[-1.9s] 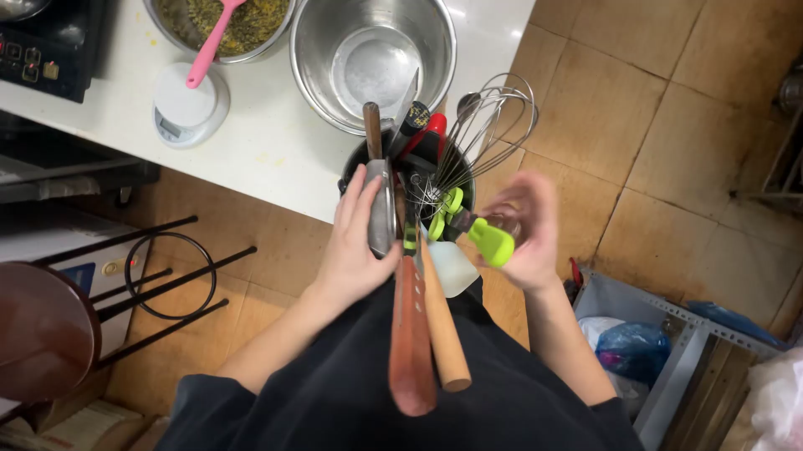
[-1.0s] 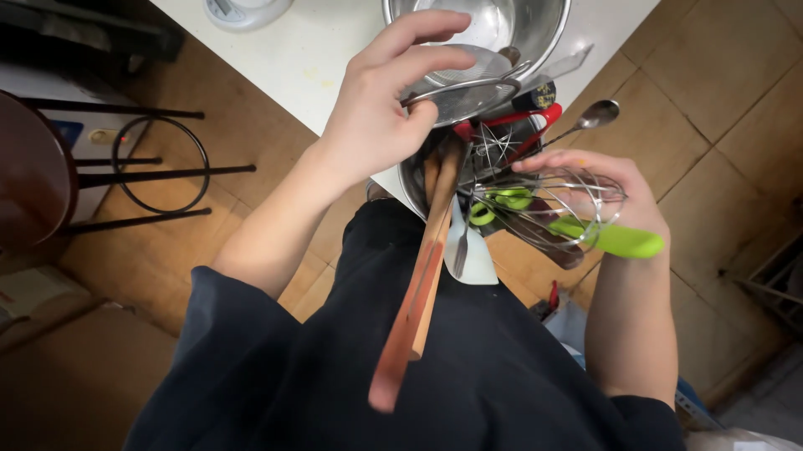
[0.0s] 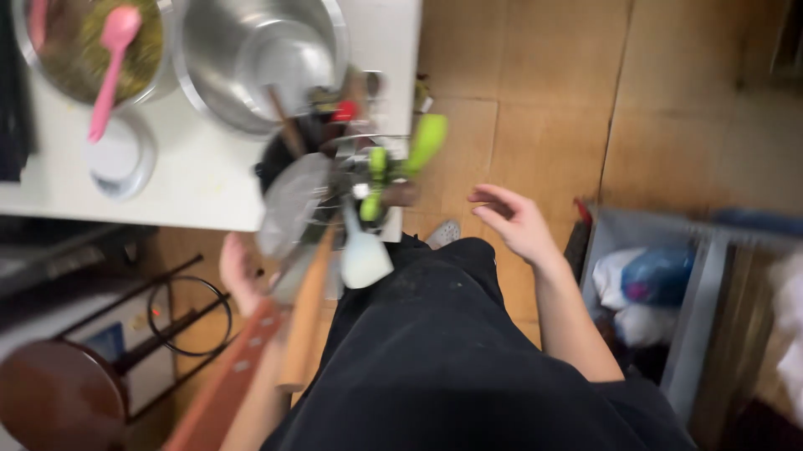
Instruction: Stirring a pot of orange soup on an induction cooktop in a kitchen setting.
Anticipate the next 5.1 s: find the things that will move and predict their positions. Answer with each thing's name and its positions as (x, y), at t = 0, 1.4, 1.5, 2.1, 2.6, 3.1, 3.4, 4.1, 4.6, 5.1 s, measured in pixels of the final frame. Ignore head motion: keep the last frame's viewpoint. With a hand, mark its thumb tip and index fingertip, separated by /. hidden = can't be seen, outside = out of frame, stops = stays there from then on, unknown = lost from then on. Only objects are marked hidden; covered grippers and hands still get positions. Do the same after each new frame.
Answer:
metal utensil holder with utensils: (345, 182) (345, 182) (345, 182) (345, 182) (345, 182) (345, 182) (345, 182) (345, 182) (345, 182) (309, 196)
pale blue silicone spatula: (361, 248) (361, 248) (361, 248) (361, 248) (361, 248) (361, 248) (361, 248) (289, 279) (458, 195) (465, 179)
fine mesh skimmer: (295, 204) (295, 204) (295, 204) (295, 204) (295, 204) (295, 204) (295, 204) (295, 204) (295, 204) (264, 188)
wire balloon whisk: (374, 163) hidden hidden hidden (312, 114) (268, 157) (278, 195) (278, 195) (278, 195) (376, 133)
long knife with reddish wooden handle: (238, 363) (238, 363) (238, 363) (238, 363) (169, 259) (109, 315) (82, 301) (76, 357) (147, 357) (229, 297)
light wooden rolling pin: (310, 307) (310, 307) (310, 307) (310, 307) (222, 288) (132, 338) (120, 326) (93, 389) (146, 391) (242, 320)
left hand: (286, 262)/(268, 241) (374, 204)/(338, 212) (376, 222)/(339, 233) (309, 252)/(252, 289) (275, 248)/(207, 241) (184, 264)/(156, 255) (163, 255)/(125, 239) (154, 317)/(114, 304) (199, 323)/(164, 312) (295, 244)/(312, 236)
right hand: (481, 211)/(475, 191) (566, 129)/(563, 146) (558, 111)/(551, 128) (381, 100)/(359, 36) (311, 136)/(289, 98) (285, 165)/(224, 103) (350, 239)/(298, 222) (280, 295)/(253, 292) (440, 182)/(419, 171) (429, 118)/(428, 109)

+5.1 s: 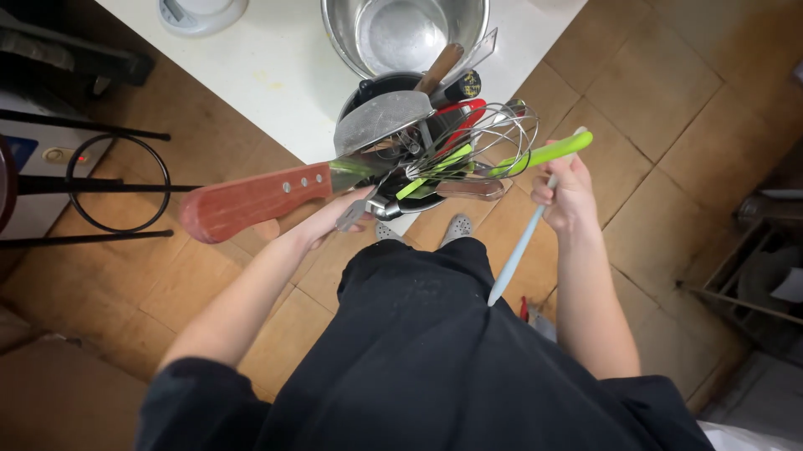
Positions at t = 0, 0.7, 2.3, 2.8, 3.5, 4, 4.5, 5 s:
metal utensil holder with utensils: (399, 157) (434, 174) hidden hidden hidden hidden hidden hidden
pale blue silicone spatula: (533, 225) (648, 228) hidden hidden (478, 165) (260, 83) outside outside
fine mesh skimmer: (383, 121) (409, 156) hidden hidden hidden hidden hidden hidden
wire balloon whisk: (492, 142) (529, 159) hidden hidden hidden hidden hidden hidden
long knife with reddish wooden handle: (276, 197) (315, 298) hidden hidden hidden hidden hidden hidden
left hand: (367, 187)/(374, 193) (419, 214)/(428, 225) (470, 184)/(471, 180) (543, 253)/(545, 251) (479, 191)/(474, 188) (248, 76)/(247, 74) outside outside
right hand: (552, 156)/(552, 148) (703, 177)/(698, 167) unknown

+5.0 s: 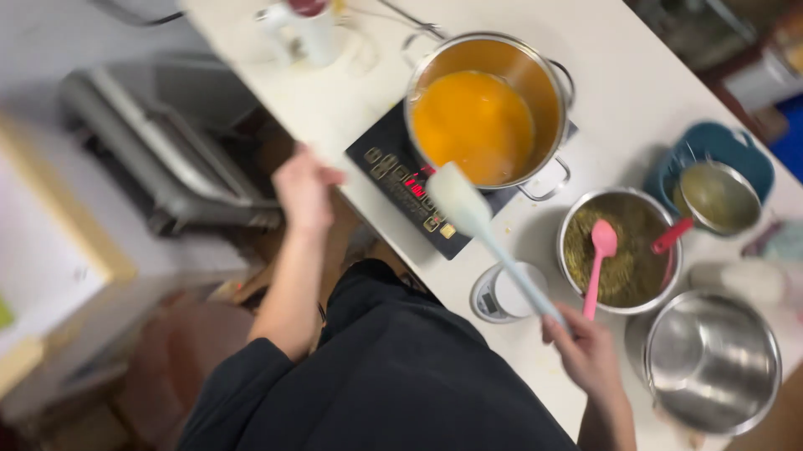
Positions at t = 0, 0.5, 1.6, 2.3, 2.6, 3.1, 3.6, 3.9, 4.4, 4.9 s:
pale blue silicone spatula: (499, 253) (454, 167) (434, 152) (481, 140) (462, 172) (458, 178) (475, 178) (435, 139) (475, 148) (449, 96)
left hand: (306, 146)/(327, 162) (316, 103)/(317, 91) (383, 60)/(392, 66) (385, 64)/(391, 70) stops
right hand: (549, 316)/(543, 306) (472, 205)/(470, 187) (451, 169)/(459, 164) (519, 139)/(510, 147) (504, 166)/(496, 173) (498, 174)/(490, 182) (511, 174)/(503, 184) (464, 143)/(457, 146) (495, 140)/(488, 146) (463, 94)/(460, 102)

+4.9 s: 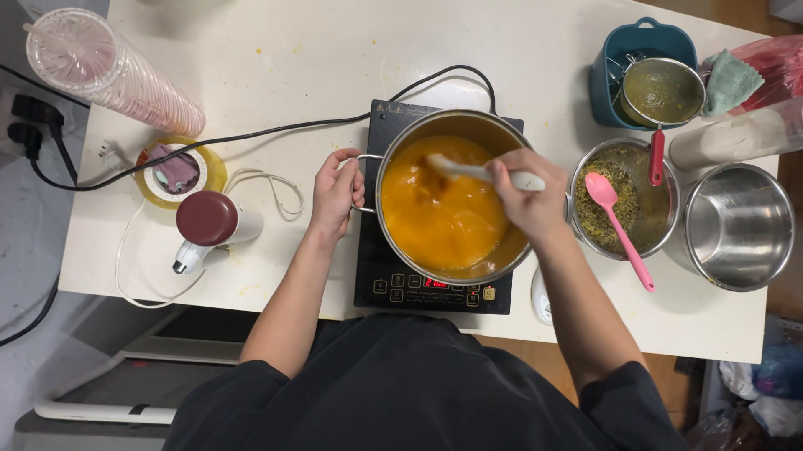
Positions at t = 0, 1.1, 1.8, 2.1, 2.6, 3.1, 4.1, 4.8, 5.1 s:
pale blue silicone spatula: (483, 173) (488, 216) (561, 206) (539, 185) (511, 164) (512, 209) (543, 198) (538, 184) (501, 185)
left hand: (357, 163)/(361, 156) (354, 165)/(359, 157) (356, 164)/(360, 158) (356, 165)/(361, 158) (356, 164)/(359, 157) (354, 163)/(358, 154) (337, 152)/(342, 144) (349, 135)/(354, 128) (354, 129)/(357, 122)
right hand: (500, 162)/(500, 170) (510, 191)/(505, 201) (598, 184)/(586, 194) (574, 168)/(563, 178) (560, 140)/(551, 153) (558, 188)/(548, 197) (594, 188)/(582, 195) (588, 178)/(581, 185) (556, 161)/(546, 169)

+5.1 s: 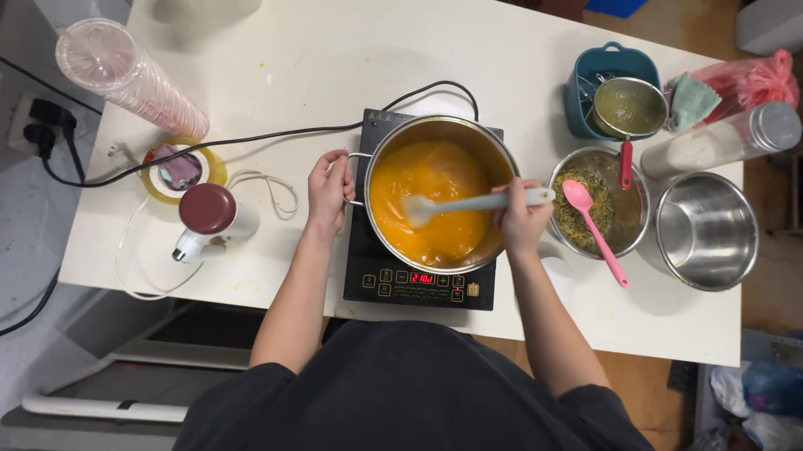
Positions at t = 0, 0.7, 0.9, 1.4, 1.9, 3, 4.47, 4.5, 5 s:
pale blue silicone spatula: (477, 203) (520, 157) (521, 182) (550, 129) (583, 139) (554, 118) (581, 171) (576, 165) (572, 199)
left hand: (344, 158)/(348, 153) (376, 138)/(374, 134) (383, 134)/(380, 130) (389, 131)/(385, 127) (387, 128)/(384, 125) (390, 128)/(389, 125) (399, 149)/(400, 168) (400, 150)/(401, 168) (408, 148)/(410, 165)
right hand: (523, 179)/(516, 187) (559, 133)/(552, 143) (559, 148)/(552, 157) (586, 97)/(576, 109) (611, 107)/(603, 117) (592, 83)/(584, 94) (632, 151)/(612, 160) (629, 150)/(611, 158) (617, 174)/(597, 187)

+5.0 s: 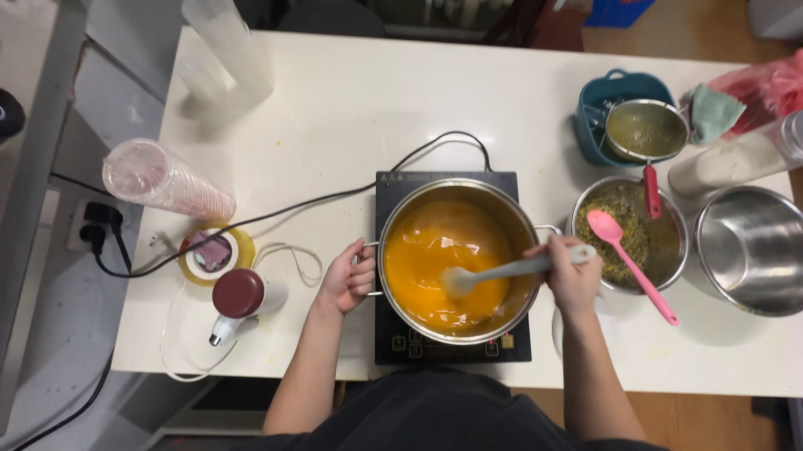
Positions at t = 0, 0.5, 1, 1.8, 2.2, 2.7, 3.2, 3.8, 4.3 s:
pale blue silicone spatula: (514, 268) (502, 251) (489, 240) (521, 243) (482, 252) (505, 281) (520, 258) (531, 253) (464, 261)
right hand: (550, 239)/(536, 254) (542, 236)/(526, 247) (532, 227)/(518, 236) (557, 224)/(542, 234) (522, 235)/(509, 244) (545, 262)/(532, 272) (557, 239)/(541, 251) (568, 235)/(557, 243) (497, 241)/(487, 250)

